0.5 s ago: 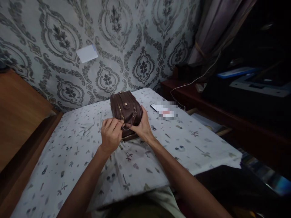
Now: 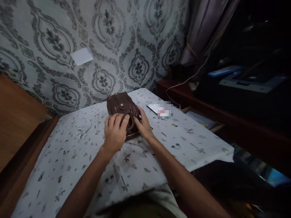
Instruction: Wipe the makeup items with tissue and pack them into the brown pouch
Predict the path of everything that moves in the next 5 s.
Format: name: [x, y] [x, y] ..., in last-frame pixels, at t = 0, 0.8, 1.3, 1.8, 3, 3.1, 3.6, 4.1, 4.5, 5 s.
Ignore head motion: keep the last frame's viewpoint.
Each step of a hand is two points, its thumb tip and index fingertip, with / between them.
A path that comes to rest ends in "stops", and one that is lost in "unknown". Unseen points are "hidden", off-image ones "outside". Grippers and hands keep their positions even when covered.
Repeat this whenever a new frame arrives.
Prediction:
left hand: [125, 124]/[128, 116] [130, 114]/[131, 115] [130, 121]/[134, 120] [131, 123]/[134, 122] [115, 120]/[117, 118] [115, 120]/[117, 118] [117, 122]/[119, 121] [117, 128]/[122, 127] [118, 131]/[123, 131] [129, 122]/[133, 119]
right hand: [132, 116]/[135, 105] [125, 122]/[136, 104] [134, 122]/[135, 104] [129, 125]/[135, 104] [127, 128]/[136, 104] [124, 128]/[136, 104] [119, 122]/[136, 104] [120, 123]/[136, 104] [122, 126]/[135, 104] [133, 119]/[134, 104]

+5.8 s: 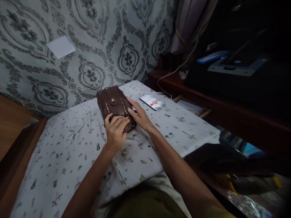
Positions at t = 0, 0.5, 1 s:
left hand: [125, 125]/[132, 121] [126, 130]/[134, 125] [115, 128]/[116, 126]
right hand: [128, 108]/[125, 97] [127, 110]/[125, 97] [117, 122]/[126, 97]

